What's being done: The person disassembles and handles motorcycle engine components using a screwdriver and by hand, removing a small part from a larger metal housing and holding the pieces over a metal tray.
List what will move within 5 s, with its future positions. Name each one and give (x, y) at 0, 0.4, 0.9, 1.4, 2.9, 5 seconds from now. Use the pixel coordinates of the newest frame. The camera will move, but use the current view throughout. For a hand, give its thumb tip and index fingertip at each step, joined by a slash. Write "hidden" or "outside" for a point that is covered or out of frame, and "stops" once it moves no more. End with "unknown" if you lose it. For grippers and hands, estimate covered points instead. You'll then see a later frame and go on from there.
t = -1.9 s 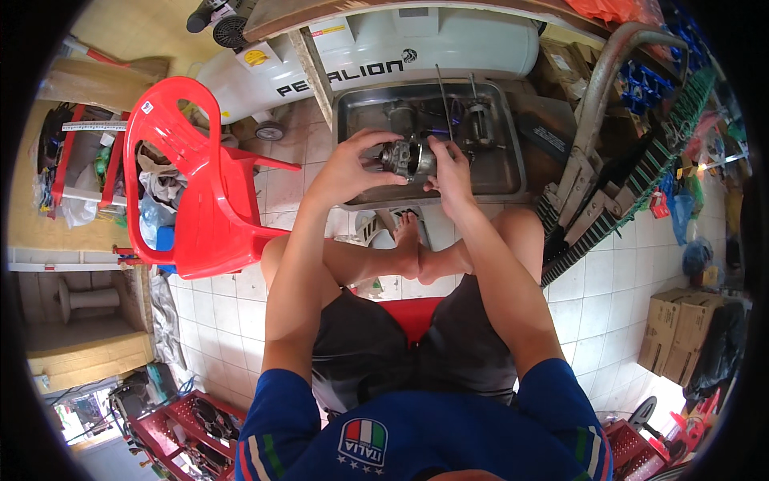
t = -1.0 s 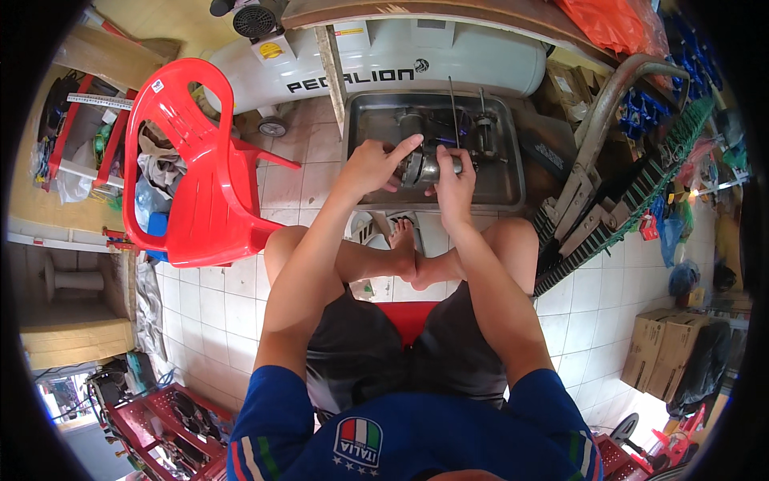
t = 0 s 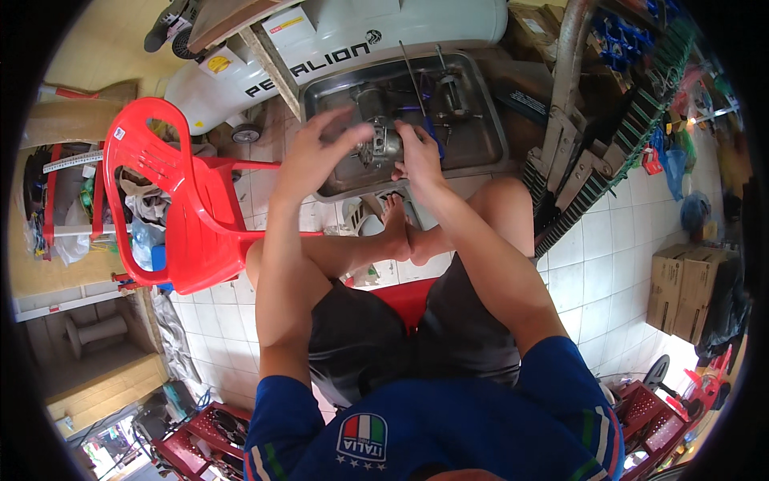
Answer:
cylindrical metal starter motor housing: (394, 144) (397, 144) (396, 143) (392, 145) (418, 139) (411, 141)
left hand: (362, 125)/(347, 125) (375, 148)/(358, 144) (381, 171)/(375, 119) (382, 151)/(358, 129) (402, 157)/(374, 124) (405, 157)/(371, 140)
right hand: (399, 122)/(394, 134) (400, 123)/(401, 134) (401, 122)/(393, 134) (400, 124)/(390, 138) (422, 126)/(408, 132) (413, 126)/(400, 133)

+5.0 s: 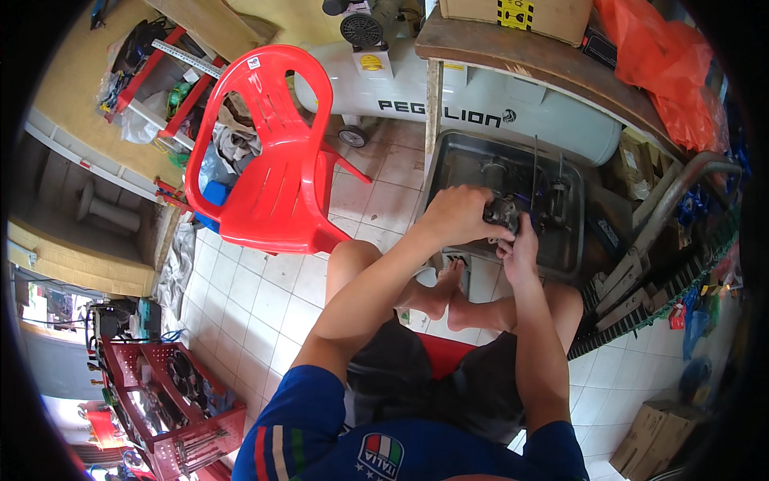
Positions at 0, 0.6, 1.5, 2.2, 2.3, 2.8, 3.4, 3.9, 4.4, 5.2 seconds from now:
left hand: (515, 236)/(489, 208) (508, 242)/(506, 188) (510, 246)/(493, 207) (509, 243)/(496, 200) (512, 238)/(487, 204) (499, 247)/(506, 194) (499, 244)/(504, 193) (504, 243)/(506, 195) (506, 237)/(479, 200) (498, 244)/(506, 197)

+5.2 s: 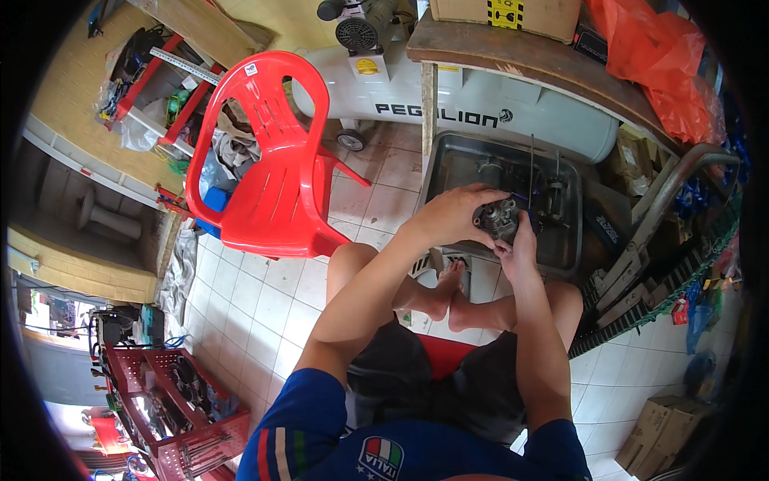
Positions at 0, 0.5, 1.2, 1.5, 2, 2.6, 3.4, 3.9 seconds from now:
left hand: (496, 244)/(503, 197) (496, 244)/(476, 208) (509, 229)/(495, 190) (513, 222)/(492, 195) (500, 245)/(506, 188) (513, 227)/(494, 192) (513, 240)/(483, 200) (510, 223)/(486, 195)

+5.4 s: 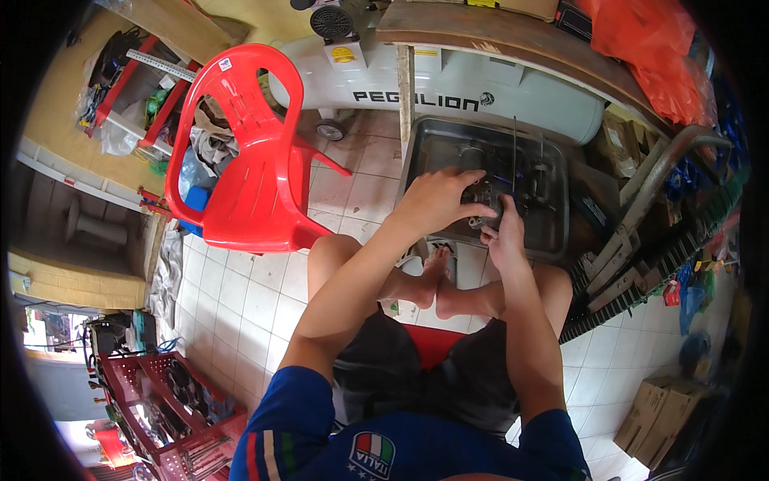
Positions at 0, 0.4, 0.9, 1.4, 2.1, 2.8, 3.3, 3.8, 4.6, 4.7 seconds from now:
cylindrical metal starter motor housing: (493, 210) (491, 211) (494, 214) (489, 216) (491, 194) (478, 194) (478, 201) (483, 200) (483, 190) (500, 190)
metal end cover with gear shaft: (481, 200) (478, 201) (484, 204) (478, 211) (480, 186) (462, 188) (466, 190) (471, 190) (428, 159) (400, 139)
left hand: (478, 222)/(479, 176) (483, 221)/(474, 172) (472, 231)/(497, 185) (483, 214)/(447, 201) (496, 200)/(467, 181) (463, 199)/(451, 171) (462, 199)/(454, 161) (469, 213)/(469, 168) (441, 176)/(428, 152) (407, 152)/(398, 127)
right hand: (506, 194)/(490, 195) (502, 194)/(487, 195) (510, 194)/(491, 195) (501, 196)/(490, 193) (508, 182)/(495, 183) (487, 173)/(481, 183) (486, 183)/(478, 191) (493, 183)/(482, 191) (499, 174)/(491, 184) (517, 177)/(507, 181)

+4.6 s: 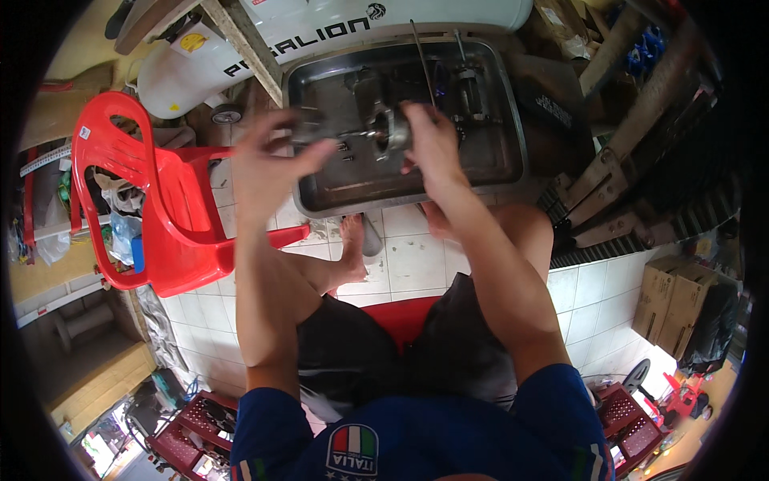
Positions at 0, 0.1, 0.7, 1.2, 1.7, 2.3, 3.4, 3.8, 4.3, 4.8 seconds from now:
cylindrical metal starter motor housing: (393, 130) (416, 121) (403, 129) (400, 129) (401, 131) (402, 128) (403, 128) (403, 128) (394, 135) (391, 130)
metal end cover with gear shaft: (300, 129) (250, 126) (310, 135) (347, 133) (349, 133) (349, 131) (351, 131) (353, 132) (363, 137) (365, 131)
left hand: (323, 144)/(299, 117) (261, 140)/(245, 110) (287, 144)/(307, 104) (353, 154)/(340, 110) (360, 161)/(348, 110) (360, 160)/(347, 107) (361, 161)/(349, 103) (362, 164)/(352, 105) (374, 170)/(366, 111) (367, 140)/(352, 120)
right hand: (406, 104)/(403, 116) (434, 98)/(424, 105) (427, 96)/(408, 107) (406, 105)/(409, 117) (410, 105)/(413, 118) (409, 101)/(414, 113) (408, 100)/(413, 114) (407, 102)/(413, 113) (398, 106)/(401, 119) (399, 103)/(403, 113)

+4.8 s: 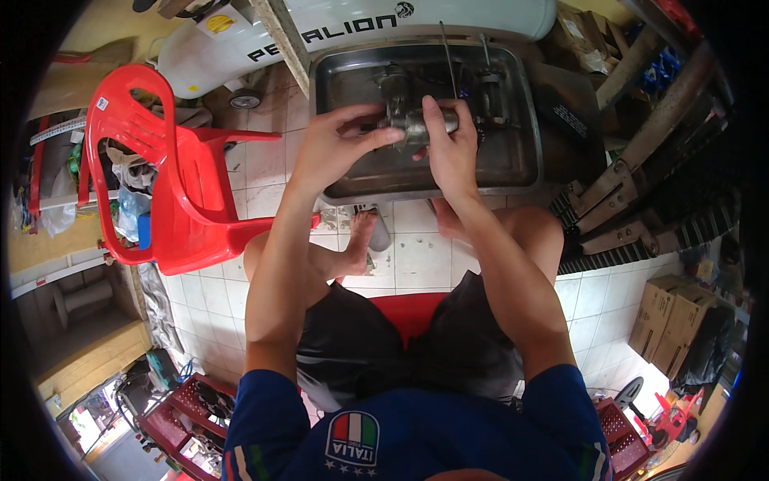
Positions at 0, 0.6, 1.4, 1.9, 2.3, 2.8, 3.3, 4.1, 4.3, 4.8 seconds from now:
cylindrical metal starter motor housing: (416, 125) (416, 134) (419, 134) (417, 137) (414, 133) (421, 129) (427, 123) (510, 133) (503, 130) (493, 139)
metal end cover with gear shaft: (392, 123) (393, 134) (395, 133) (393, 133) (387, 132) (398, 125) (402, 105) (519, 109) (512, 107) (500, 114)
left hand: (394, 132)/(379, 111) (395, 166)/(385, 101) (396, 154)/(378, 121) (395, 140)/(377, 125) (396, 151)/(374, 112) (404, 154)/(380, 111) (322, 101)/(320, 91) (299, 201)/(335, 210) (300, 204)/(341, 209) (312, 202)/(345, 207)
right hand: (427, 99)/(428, 110) (426, 105)/(420, 122) (428, 106)/(426, 118) (427, 107)/(422, 120) (424, 106)/(419, 120) (432, 105)/(418, 114) (436, 97)/(418, 97) (518, 115)/(479, 118) (510, 113)/(478, 115) (502, 119)/(468, 122)

